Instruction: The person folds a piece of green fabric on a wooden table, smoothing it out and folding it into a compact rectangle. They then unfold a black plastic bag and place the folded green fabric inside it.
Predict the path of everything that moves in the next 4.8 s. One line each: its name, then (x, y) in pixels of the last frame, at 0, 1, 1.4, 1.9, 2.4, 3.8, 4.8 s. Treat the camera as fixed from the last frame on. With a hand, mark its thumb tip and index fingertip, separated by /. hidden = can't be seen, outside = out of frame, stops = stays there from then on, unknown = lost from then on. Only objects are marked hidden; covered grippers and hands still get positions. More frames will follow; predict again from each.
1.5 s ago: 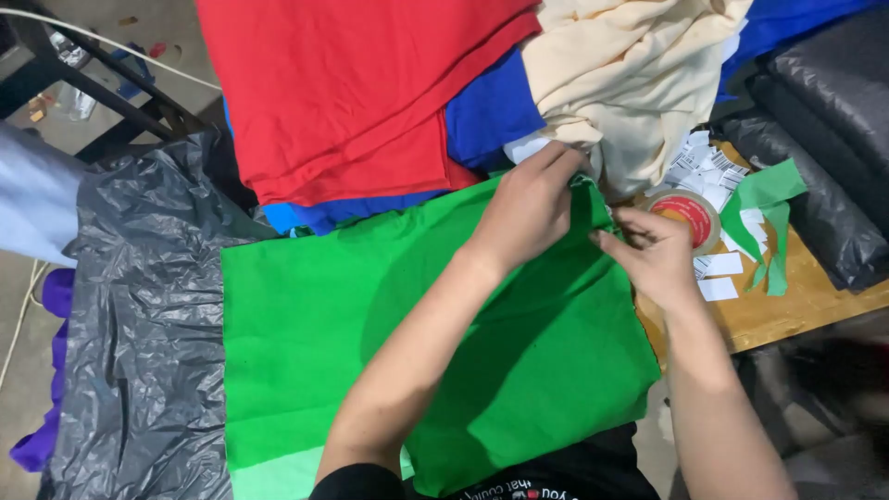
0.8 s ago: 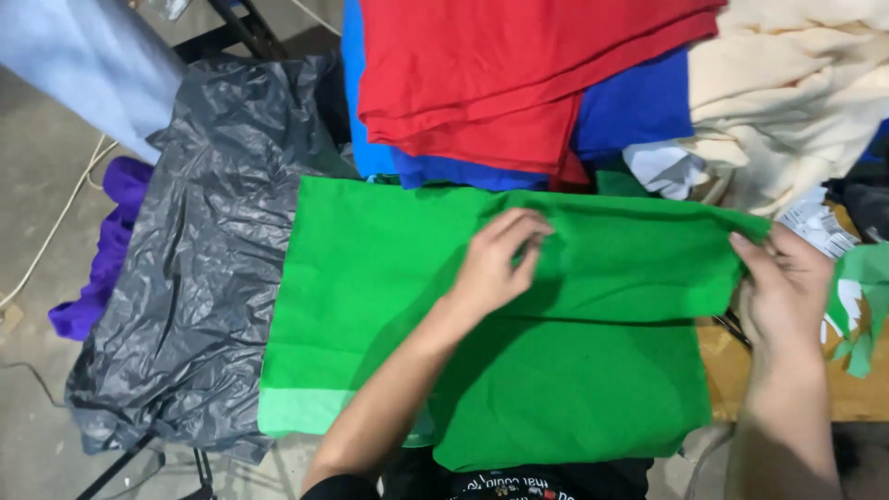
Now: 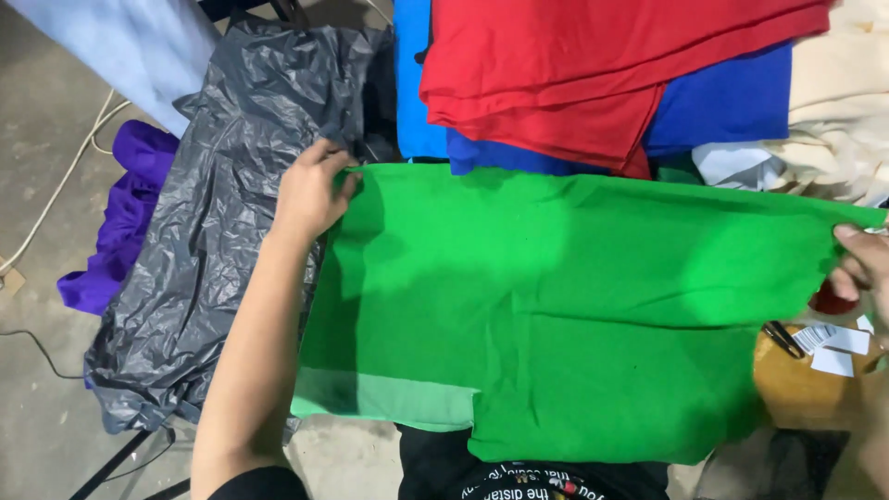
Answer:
bright green fabric piece: (542, 312) (549, 280) (548, 302) (545, 311) (557, 281) (547, 280) (547, 296)
left hand: (354, 176)/(356, 166) (300, 205)/(293, 198) (329, 273)/(318, 258) (329, 304)/(319, 288) (353, 137)/(301, 103) (522, 283)/(525, 260) (523, 318)/(535, 288)
right hand: (842, 227)/(863, 257) outside (852, 369)/(800, 355) (751, 400)/(750, 378) (879, 267)/(849, 222) (754, 351)/(756, 324) (780, 389)/(766, 349)

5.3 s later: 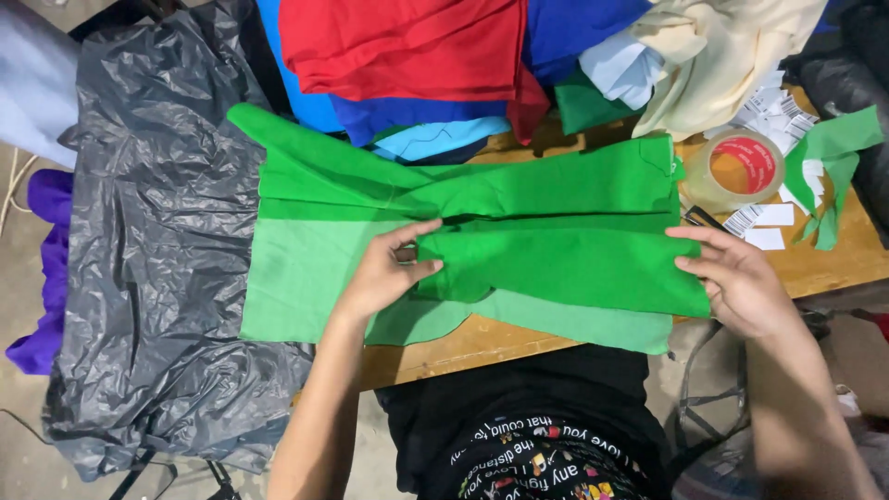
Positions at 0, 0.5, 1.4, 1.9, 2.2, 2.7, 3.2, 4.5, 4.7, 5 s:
bright green fabric piece: (465, 247) (464, 250) (465, 251) (469, 250) (464, 253) (467, 252) (465, 252) (488, 248) (486, 254) (478, 252)
left hand: (442, 264)/(443, 222) (421, 297)/(431, 291) (417, 289)/(431, 284) (413, 285)/(423, 278) (409, 314)/(430, 307) (548, 344)/(552, 286) (538, 337)/(537, 278) (537, 316)/(542, 281) (421, 272)/(425, 258) (353, 209)/(368, 162)
right hand: (679, 268)/(670, 232) (678, 322)/(676, 307) (675, 326)/(668, 295) (699, 327)/(679, 316) (711, 323)/(683, 328) (587, 355)/(581, 298) (641, 342)/(610, 321) (617, 282)/(622, 232) (629, 236)/(624, 205) (579, 224)/(581, 166)

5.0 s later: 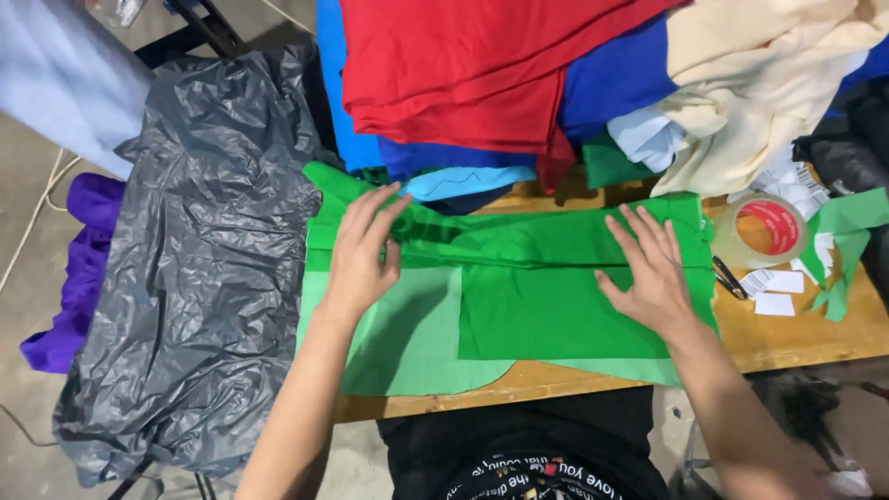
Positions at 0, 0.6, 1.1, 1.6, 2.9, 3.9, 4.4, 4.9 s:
bright green fabric piece: (503, 292) (507, 289) (514, 296) (503, 293) (500, 293) (517, 304) stops
left hand: (389, 240)/(411, 200) (417, 251)/(426, 244) (413, 268)/(428, 261) (406, 279)/(417, 274) (359, 279)/(368, 268) (337, 371)/(360, 359) (346, 373)/(357, 353) (415, 357)/(377, 318)
right hand: (600, 274)/(606, 220) (608, 263)/(600, 230) (608, 273)/(622, 223) (611, 265)/(601, 234) (622, 258)/(603, 227) (727, 368)/(683, 332) (677, 369)/(667, 311) (598, 336)/(626, 285)

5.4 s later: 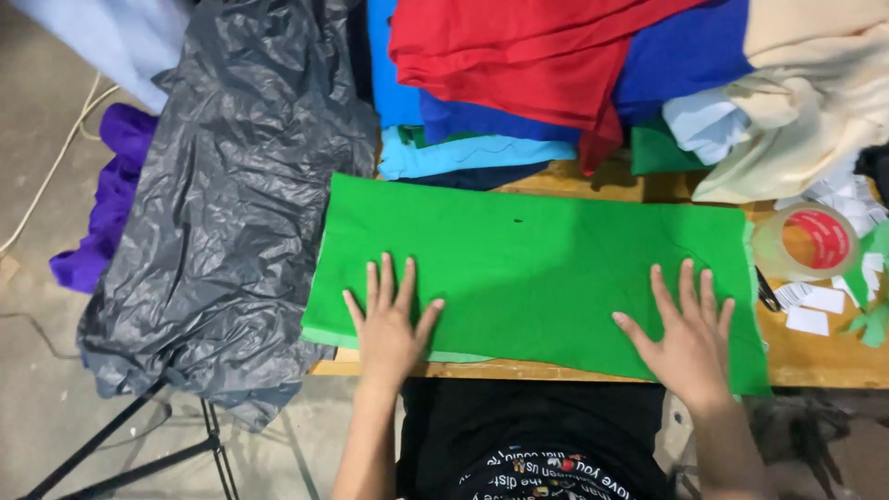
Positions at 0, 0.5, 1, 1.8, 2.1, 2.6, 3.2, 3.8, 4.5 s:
bright green fabric piece: (535, 282) (537, 281) (513, 291) (513, 287) (511, 290) (535, 293) (532, 286) (525, 292) (523, 289)
left hand: (443, 303)/(413, 262) (321, 307)/(309, 316) (302, 318)/(300, 322) (310, 320)/(316, 334) (298, 315)/(310, 330) (360, 322)/(311, 313) (378, 316)/(367, 318) (396, 323)/(362, 314) (404, 332)/(324, 326)
right hand: (618, 318)/(653, 270) (426, 339)/(417, 326) (358, 322)/(367, 321) (521, 373)/(532, 349) (542, 363)/(546, 363) (469, 242)/(457, 202) (446, 352)/(450, 323) (428, 342)/(429, 348) (426, 265)/(413, 222)

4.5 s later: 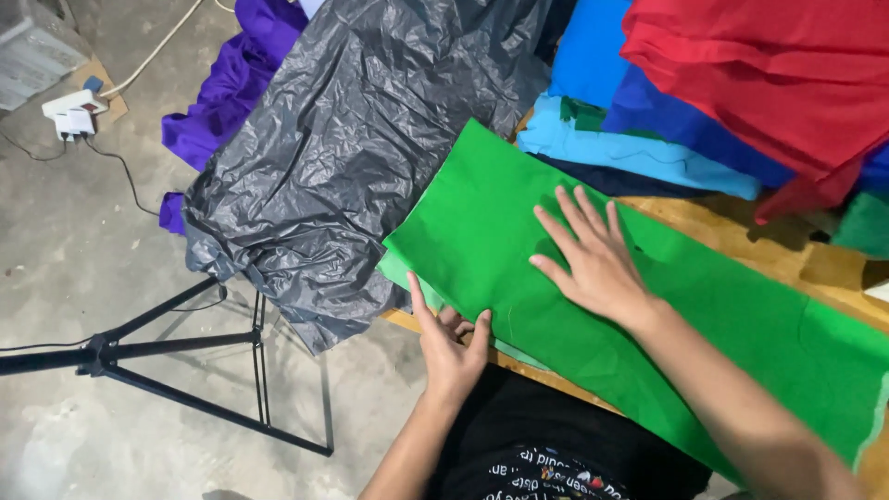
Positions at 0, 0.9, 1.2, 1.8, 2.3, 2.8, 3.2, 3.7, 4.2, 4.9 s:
bright green fabric piece: (632, 322) (630, 305) (642, 298) (648, 304) (636, 310) stops
left hand: (482, 317)/(407, 284) (637, 333)/(645, 272) (666, 339)/(663, 278) (466, 338)/(484, 312) (489, 351)/(482, 353) (501, 339)/(505, 336) (506, 313)/(511, 308) (464, 308)/(464, 293) (406, 270)/(406, 256) (478, 339)/(485, 309)
right hand: (534, 261)/(536, 211) (677, 359)/(746, 320) (726, 311)/(756, 298) (620, 294)/(642, 259) (524, 334)/(521, 335) (546, 312)/(537, 315) (547, 311)/(539, 310) (539, 326)/(527, 311) (527, 337)/(509, 316) (518, 356)/(501, 319)

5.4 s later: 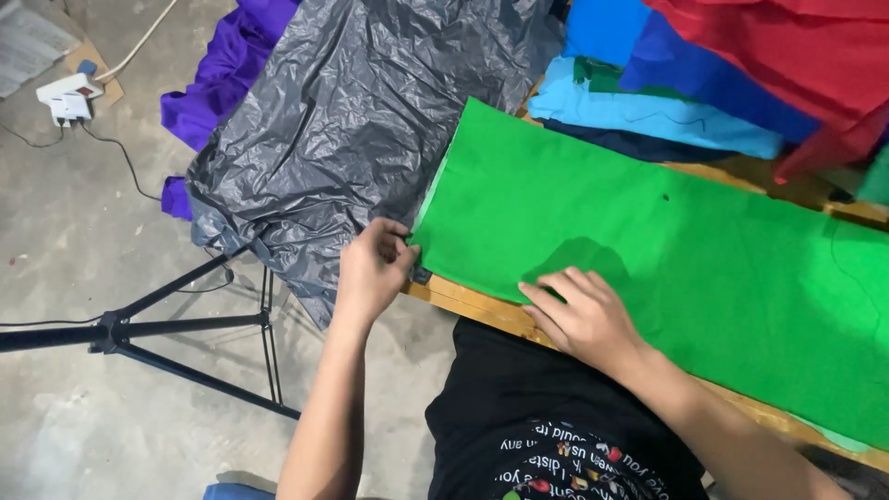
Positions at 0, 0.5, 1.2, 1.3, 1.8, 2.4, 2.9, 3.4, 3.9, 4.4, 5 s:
bright green fabric piece: (656, 274) (657, 274) (657, 274) (656, 277) (650, 272) (637, 274) (630, 266) (640, 264) (664, 268) (668, 271) (692, 273)
left hand: (416, 252)/(406, 237) (527, 325)/(536, 314) (492, 301)/(484, 285) (481, 299)/(474, 285) (469, 283)/(451, 280) (435, 260)/(426, 267) (409, 261)/(405, 264) (414, 267)/(379, 253) (516, 251)/(493, 221) (574, 192)/(550, 149) (659, 236)/(664, 204)
right hand: (525, 311)/(522, 290) (541, 258)/(531, 249) (536, 294)/(502, 272) (531, 292)/(501, 268) (571, 178)/(575, 153) (493, 120)/(491, 105) (472, 99)/(476, 99) (459, 326)/(435, 275) (597, 278)/(599, 236) (633, 286)/(667, 231) (721, 281)/(737, 251)

